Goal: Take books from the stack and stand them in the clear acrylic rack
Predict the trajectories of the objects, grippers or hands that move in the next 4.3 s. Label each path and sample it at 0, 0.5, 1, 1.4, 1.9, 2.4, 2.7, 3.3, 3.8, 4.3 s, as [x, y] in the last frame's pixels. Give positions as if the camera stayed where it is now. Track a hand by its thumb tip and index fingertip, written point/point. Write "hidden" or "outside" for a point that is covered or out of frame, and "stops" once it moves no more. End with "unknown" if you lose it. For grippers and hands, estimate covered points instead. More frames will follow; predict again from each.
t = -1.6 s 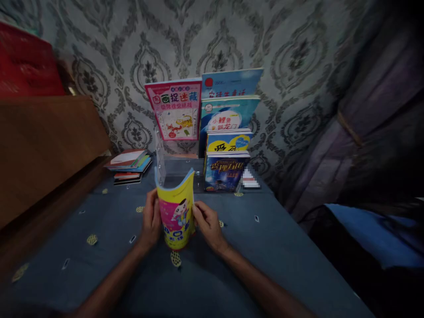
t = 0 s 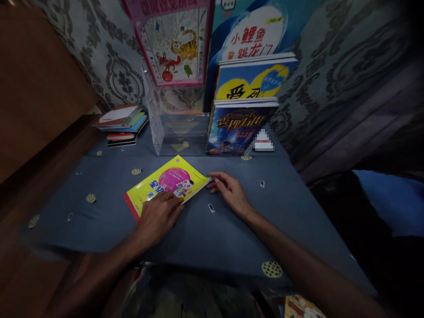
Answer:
yellow workbook with pink circle: [168, 187] [168, 190] [169, 193] [171, 196] [172, 191] [171, 189] stops
left hand: [180, 204]/[183, 205] [179, 204]/[181, 208] [178, 207]/[182, 205] [153, 198]/[155, 190] [168, 217]/[166, 200] [174, 226]/[171, 200] [174, 221]/[171, 196] [174, 223]/[172, 203] [171, 222]/[176, 214] [171, 223]/[177, 214]
right hand: [211, 177]/[207, 174] [211, 180]/[205, 177] [208, 180]/[205, 178] [205, 177]/[204, 169] [197, 158]/[194, 154] [193, 155]/[189, 153] [188, 167]/[184, 161] [185, 169]/[188, 159] [185, 178]/[187, 165] [189, 214]/[186, 184]

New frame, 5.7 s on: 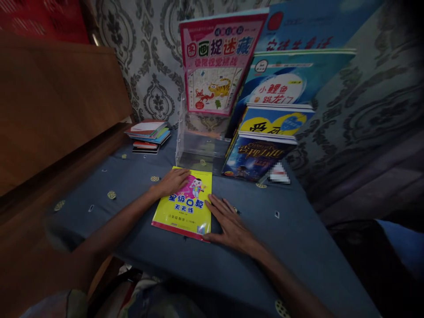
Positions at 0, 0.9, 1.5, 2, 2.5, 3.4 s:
yellow workbook with pink circle: [185, 201] [186, 200] [185, 199] [184, 197] [187, 192] [194, 188]
left hand: [188, 180]/[191, 173] [177, 178]/[180, 171] [171, 178]/[173, 171] [171, 182]/[171, 184] [173, 174]/[173, 177] unknown
right hand: [203, 238]/[202, 201] [199, 225]/[201, 190] [202, 241]/[201, 199] [203, 239]/[203, 197] [206, 207]/[208, 188] [214, 205]/[211, 209]

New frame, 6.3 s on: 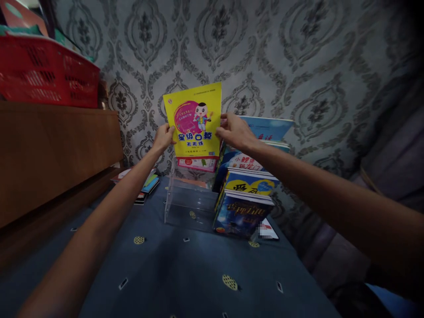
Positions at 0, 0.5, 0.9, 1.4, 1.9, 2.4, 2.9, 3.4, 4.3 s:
yellow workbook with pink circle: [194, 123] [195, 123] [202, 133] [201, 141] stops
red-brown picture puzzle book: [123, 176] [123, 176] [123, 176] [123, 176] [123, 176] [123, 176] [123, 176] [134, 176] [132, 188]
left hand: [176, 126]/[176, 129] [175, 126]/[175, 130] [180, 131]/[180, 135] [184, 135]/[182, 134] [185, 135]/[185, 133] [185, 137]/[183, 134] [186, 139]/[183, 134] [145, 181]/[140, 174] [128, 208]/[135, 204]
right hand: [216, 129]/[214, 118] [212, 130]/[214, 133] unknown

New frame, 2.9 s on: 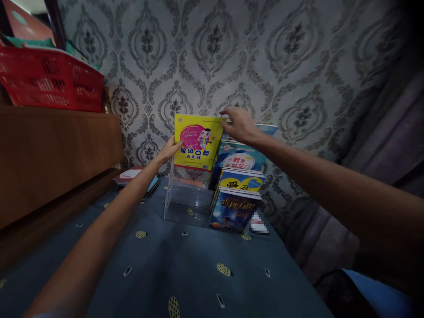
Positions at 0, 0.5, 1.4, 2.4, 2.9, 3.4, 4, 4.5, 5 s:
red-brown picture puzzle book: [129, 175] [136, 175] [135, 186] [168, 267] [170, 258] [178, 251] [179, 248] stops
left hand: [185, 141]/[182, 137] [146, 180]/[141, 174] [130, 205]/[137, 201] [111, 288]/[139, 279] [178, 296]/[183, 271] [190, 269]/[188, 267] [189, 269]/[191, 267] [191, 266]/[190, 272] [189, 267]/[190, 273]
right hand: [222, 121]/[216, 114] [196, 251]/[185, 250] [191, 262]/[183, 257] [200, 250]/[190, 243] [205, 256]/[196, 247] [217, 262]/[205, 257] [217, 264]/[206, 257] [214, 266]/[204, 252] [214, 267]/[203, 252]

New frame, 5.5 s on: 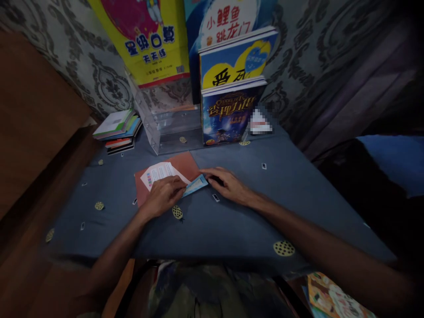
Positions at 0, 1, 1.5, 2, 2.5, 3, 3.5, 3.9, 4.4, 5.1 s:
red-brown picture puzzle book: [166, 178] [165, 189] [162, 188] [159, 184] [159, 185] [157, 183] [157, 184] [157, 184] [160, 184] [161, 185]
left hand: [184, 188]/[188, 191] [146, 194]/[147, 184] [147, 210]/[142, 203] [158, 213]/[159, 204] [167, 213]/[169, 204] [163, 208]/[169, 205] [165, 210]/[169, 208] [166, 211]/[172, 201] [180, 168]/[182, 158] [148, 173]/[149, 161]
right hand: [208, 179]/[195, 172] [203, 184]/[192, 185] [182, 159]/[176, 163] [184, 164]/[175, 162] [187, 189]/[174, 193] [188, 192]/[174, 198] [185, 194]/[174, 203] [179, 219]/[170, 223] [179, 217]/[170, 223] [170, 174]/[164, 169]

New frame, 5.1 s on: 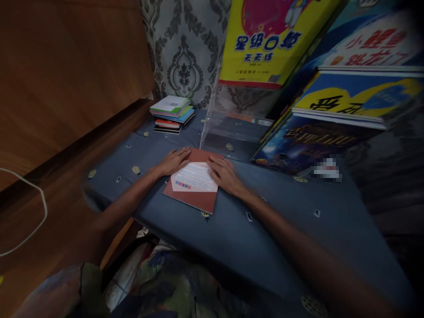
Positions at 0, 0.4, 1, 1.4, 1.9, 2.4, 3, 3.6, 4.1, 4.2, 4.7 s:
red-brown picture puzzle book: [195, 178] [195, 178] [195, 177] [196, 184] [201, 208] [208, 198] [236, 160] [238, 158] [257, 99] [275, 53] [273, 18]
left hand: [189, 161]/[192, 151] [188, 161]/[192, 151] [184, 159]/[188, 156] [184, 165]/[189, 158] [190, 183]/[199, 175] [189, 182]/[197, 181] [211, 157]/[217, 151] [214, 158]/[218, 150] [221, 105]/[225, 98] [228, 72]/[229, 67] [238, 36]/[236, 32]
right hand: [210, 171]/[204, 164] [207, 187]/[205, 172] [205, 203]/[203, 184] [207, 211]/[203, 190] [214, 258]/[206, 227] [240, 226]/[228, 219] [266, 167]/[252, 165] [261, 170]/[252, 164] [291, 113]/[275, 111] [309, 73]/[296, 72] [325, 25]/[310, 26]

